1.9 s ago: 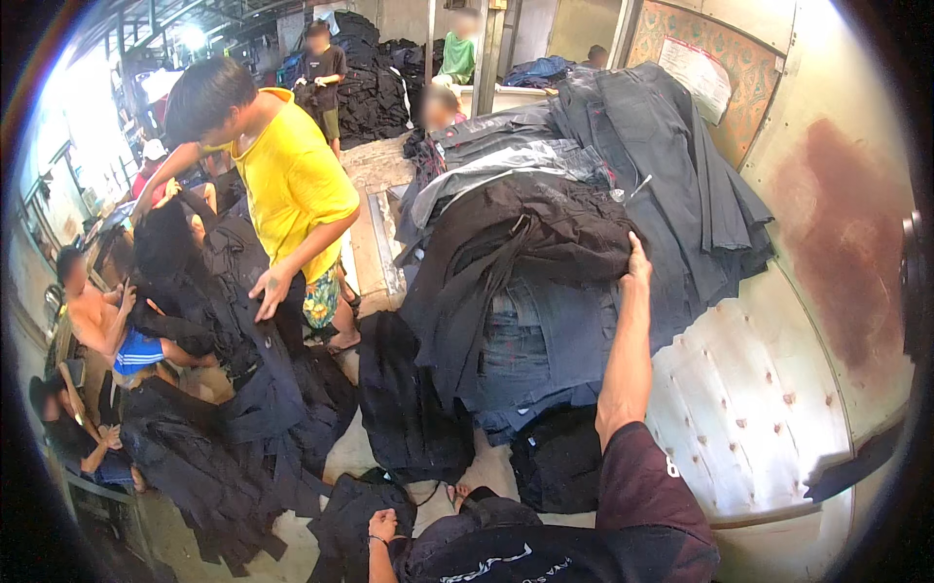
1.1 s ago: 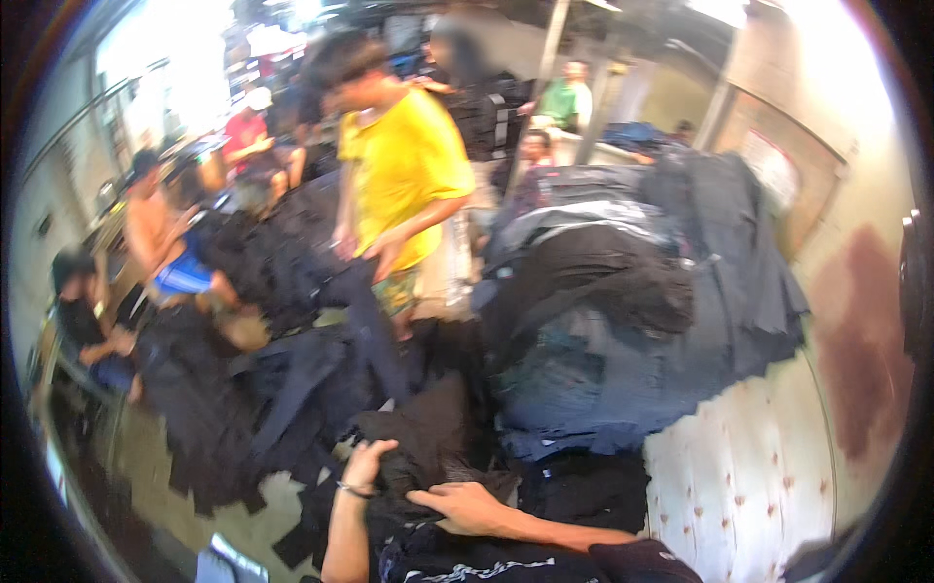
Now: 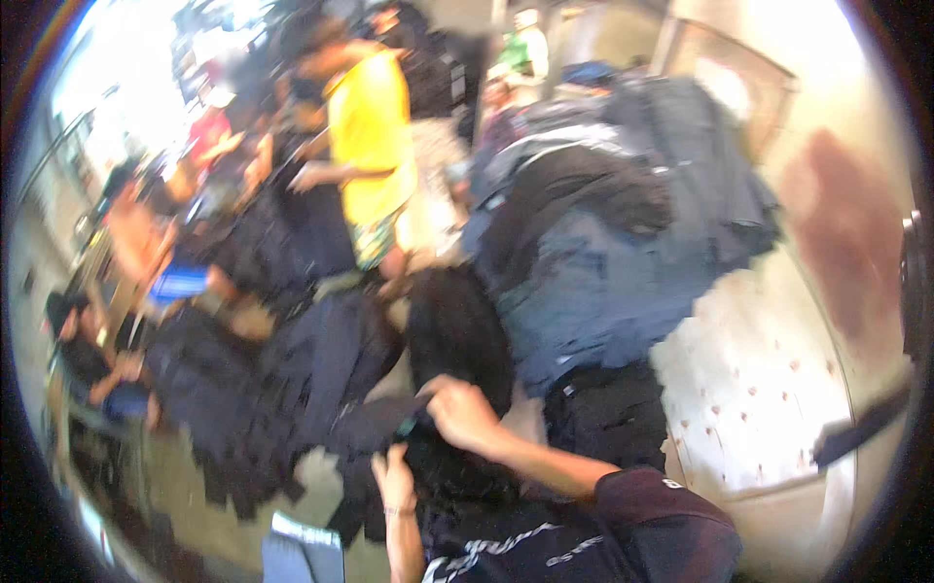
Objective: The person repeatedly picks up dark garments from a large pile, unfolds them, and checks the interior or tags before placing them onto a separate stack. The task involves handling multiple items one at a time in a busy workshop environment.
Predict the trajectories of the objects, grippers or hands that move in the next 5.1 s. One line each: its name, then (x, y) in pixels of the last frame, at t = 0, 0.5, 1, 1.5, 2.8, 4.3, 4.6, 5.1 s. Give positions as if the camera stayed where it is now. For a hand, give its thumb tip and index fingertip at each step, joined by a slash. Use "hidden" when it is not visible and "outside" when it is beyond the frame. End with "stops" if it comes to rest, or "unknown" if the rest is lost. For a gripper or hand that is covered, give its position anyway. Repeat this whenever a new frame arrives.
black trousers: (452, 466) (453, 449) (454, 415) (443, 419) (484, 451) (481, 386) (468, 403) (455, 400)
black trousers: (401, 437) (421, 416) (438, 355) (423, 362) (448, 487) (403, 401) (387, 383) (370, 386)
left hand: (398, 443)/(392, 438) (419, 410)/(413, 399) (441, 365)/(433, 364) (438, 365)/(423, 360) (478, 460)/(486, 447) (395, 377)/(392, 369) (407, 376)/(403, 366) (383, 374)/(383, 365)
right hand: (433, 398)/(428, 391) (432, 383)/(423, 349) (480, 351)/(476, 318) (474, 372)/(469, 351) (498, 474)/(472, 453) (475, 342)/(477, 329) (436, 335)/(429, 309) (424, 334)/(435, 333)

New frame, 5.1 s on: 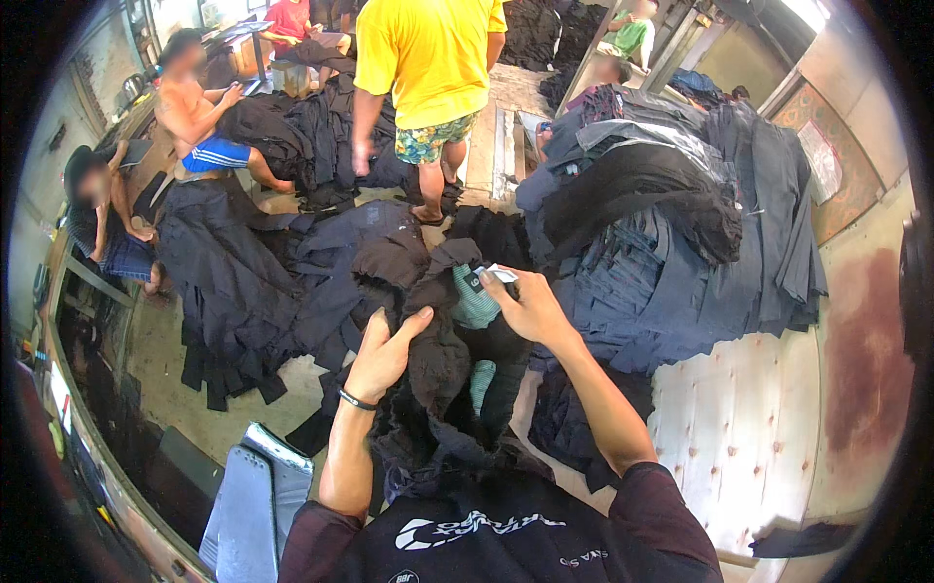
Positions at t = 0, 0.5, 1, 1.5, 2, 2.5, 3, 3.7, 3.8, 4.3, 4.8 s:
black trousers: (467, 350) (452, 388) (506, 268) (489, 282) (515, 261) stops
black trousers: (409, 321) (404, 354) (386, 397) (396, 382) (486, 318) (480, 308) (473, 347) (472, 370) (470, 388) (467, 351) (534, 234)
left hand: (429, 313)/(430, 302) (421, 342)/(409, 335) (377, 375)/(368, 366) (388, 367)/(379, 358) (501, 286)/(488, 289) (433, 271)/(413, 260) (418, 314)/(428, 265) (423, 303)/(421, 304) (438, 322)/(438, 316) (435, 284)/(426, 290) (497, 175)/(495, 175)
right hand: (482, 281)/(491, 283) (460, 365)/(470, 354) (549, 203)/(547, 190) (540, 273)/(538, 261) (531, 282)/(524, 261) (535, 242)/(525, 239) (493, 276)/(484, 276) (478, 359)/(499, 304) (476, 405)/(493, 349) (528, 321)/(519, 313) (609, 215)/(605, 196)

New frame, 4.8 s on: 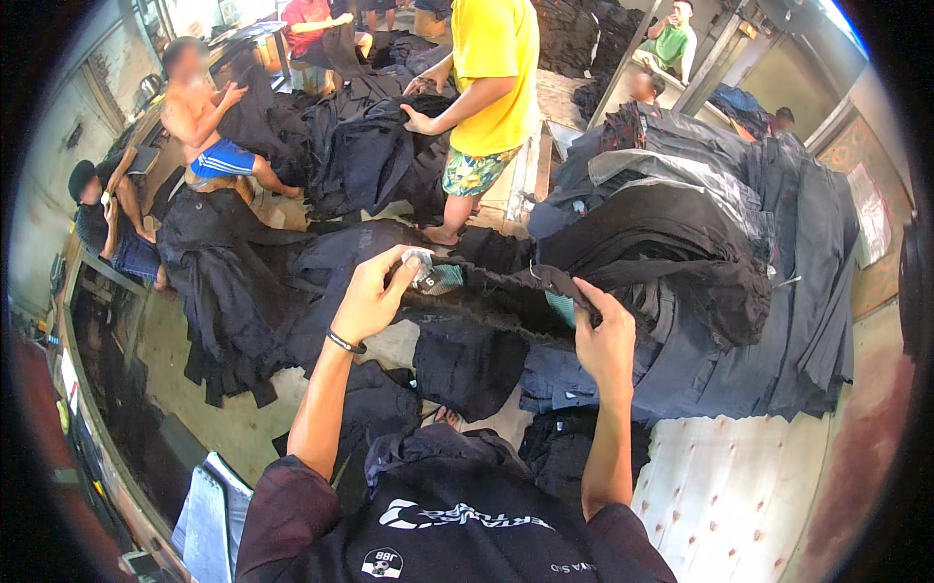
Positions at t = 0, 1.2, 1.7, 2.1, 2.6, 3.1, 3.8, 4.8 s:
black trousers: (496, 306) (548, 475) (565, 514) (663, 514) (587, 456) stops
bundle of black trousers: (664, 240) (664, 240) (664, 240) (664, 240) (664, 240) (674, 250) (606, 221) (525, 406)
left hand: (417, 262)/(424, 255) (353, 484)/(345, 487) (410, 425)/(406, 434) (492, 431)/(485, 427) (386, 456)/(384, 460) (400, 427)/(397, 431) (640, 201)/(647, 199) (557, 431)/(564, 401)
right hand: (579, 308)/(578, 282) (568, 511)/(583, 502) (624, 526)/(631, 517) (717, 531)/(726, 523) (607, 419)/(613, 412) (747, 321)/(736, 332) (627, 324)/(655, 280) (750, 300)/(732, 307)

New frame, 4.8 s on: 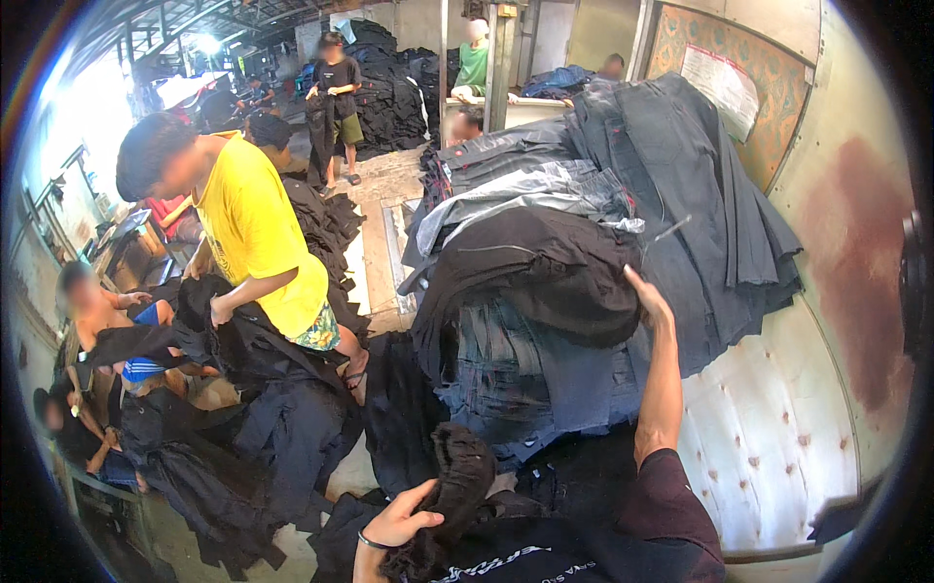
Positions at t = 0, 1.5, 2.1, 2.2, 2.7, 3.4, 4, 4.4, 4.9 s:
bundle of black trousers: (450, 488) (367, 513) (457, 336) (458, 326) (437, 376) (385, 489) (366, 505) outside outside
black trousers with drawstring: hidden (521, 324) (514, 309) (514, 299) (476, 322) (551, 196) (480, 323) stops
left hand: (440, 514)/(446, 482) (310, 494)/(328, 483) (461, 344)/(466, 347) (461, 346)/(465, 346) (425, 375)/(433, 373) (335, 515)/(337, 502) (329, 529)/(328, 517) outside outside
right hand: (627, 269)/(619, 283) (594, 315)/(598, 301) (472, 408)/(466, 365) (490, 369)/(495, 324) (490, 330)/(500, 311) (640, 102)/(643, 85) (495, 449)/(489, 411) outside outside

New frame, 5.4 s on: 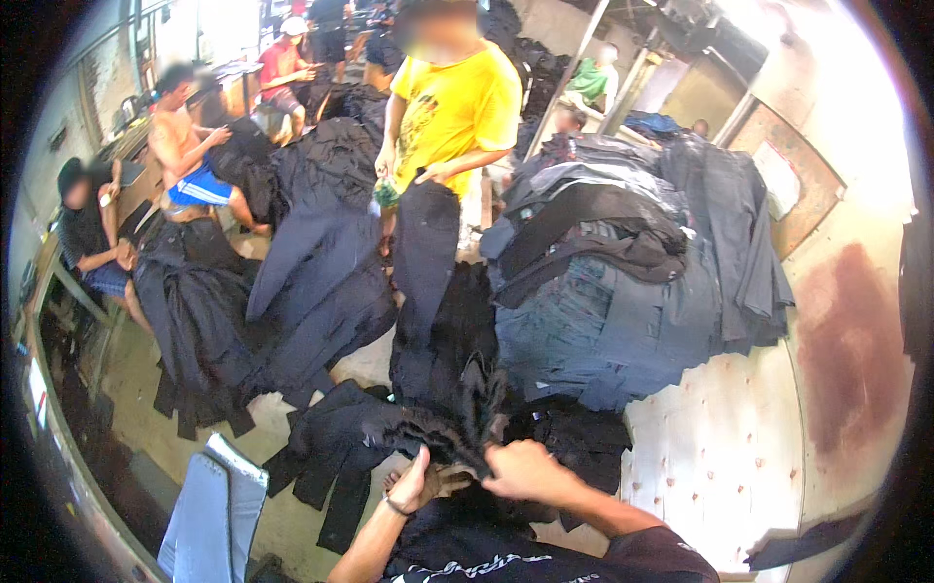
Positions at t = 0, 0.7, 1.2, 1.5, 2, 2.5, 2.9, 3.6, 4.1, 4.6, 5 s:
bundle of black trousers: (455, 437) (464, 413) (461, 420) (438, 427) (443, 426) (443, 425) (459, 394) (467, 381) (441, 374) (432, 393) (415, 390)
left hand: (428, 455)/(458, 458) (463, 426)/(463, 416) (457, 433)/(449, 412) (415, 422)/(441, 416) (431, 425)/(423, 415) (432, 419)/(425, 406) (449, 387)/(433, 379) (462, 358)/(447, 352) (433, 360)/(420, 354) (410, 389)/(406, 380) (393, 381)/(387, 371)
right hand: (487, 482)/(495, 458) (509, 416)/(519, 397) (498, 406)/(500, 369) (469, 431)/(477, 402) (493, 403)/(496, 390) (470, 395)/(475, 371) (635, 212)/(628, 188) (641, 210)/(611, 208) (469, 330)/(469, 304) (479, 326)/(488, 325) (470, 322)/(481, 327)

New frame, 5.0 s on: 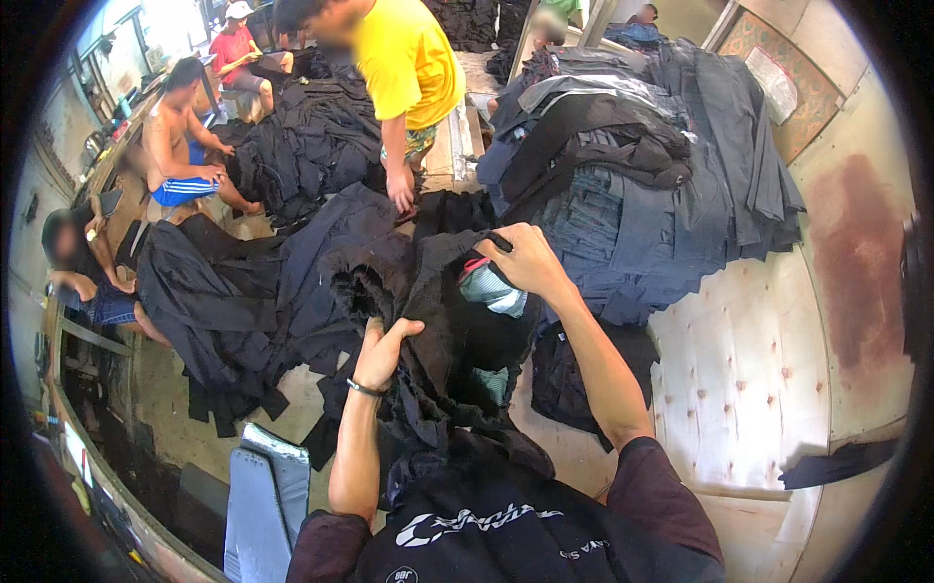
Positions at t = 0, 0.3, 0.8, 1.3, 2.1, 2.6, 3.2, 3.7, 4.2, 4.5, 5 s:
bundle of black trousers: (438, 328) (442, 329) (442, 348) (442, 356) (445, 330) (428, 345) (433, 332) (432, 315) (447, 313) (457, 308) (496, 271)
left hand: (414, 323)/(405, 314) (425, 331)/(414, 315) (438, 340)/(426, 324) (430, 342)/(417, 335) (439, 317)/(425, 305) (421, 335)/(414, 327) (423, 321)/(419, 306) (419, 307)/(407, 288) (428, 304)/(416, 291) (440, 302)/(430, 290) (482, 255)/(465, 251)
right hand: (483, 246)/(495, 250) (466, 269)/(474, 250) (461, 300)/(477, 313) (591, 105)/(624, 83) (473, 297)/(478, 285) (443, 327)/(455, 301) (457, 288)/(466, 271) (472, 238)/(480, 252) (470, 260)/(482, 248) (488, 297)/(491, 255) (545, 214)/(542, 214)

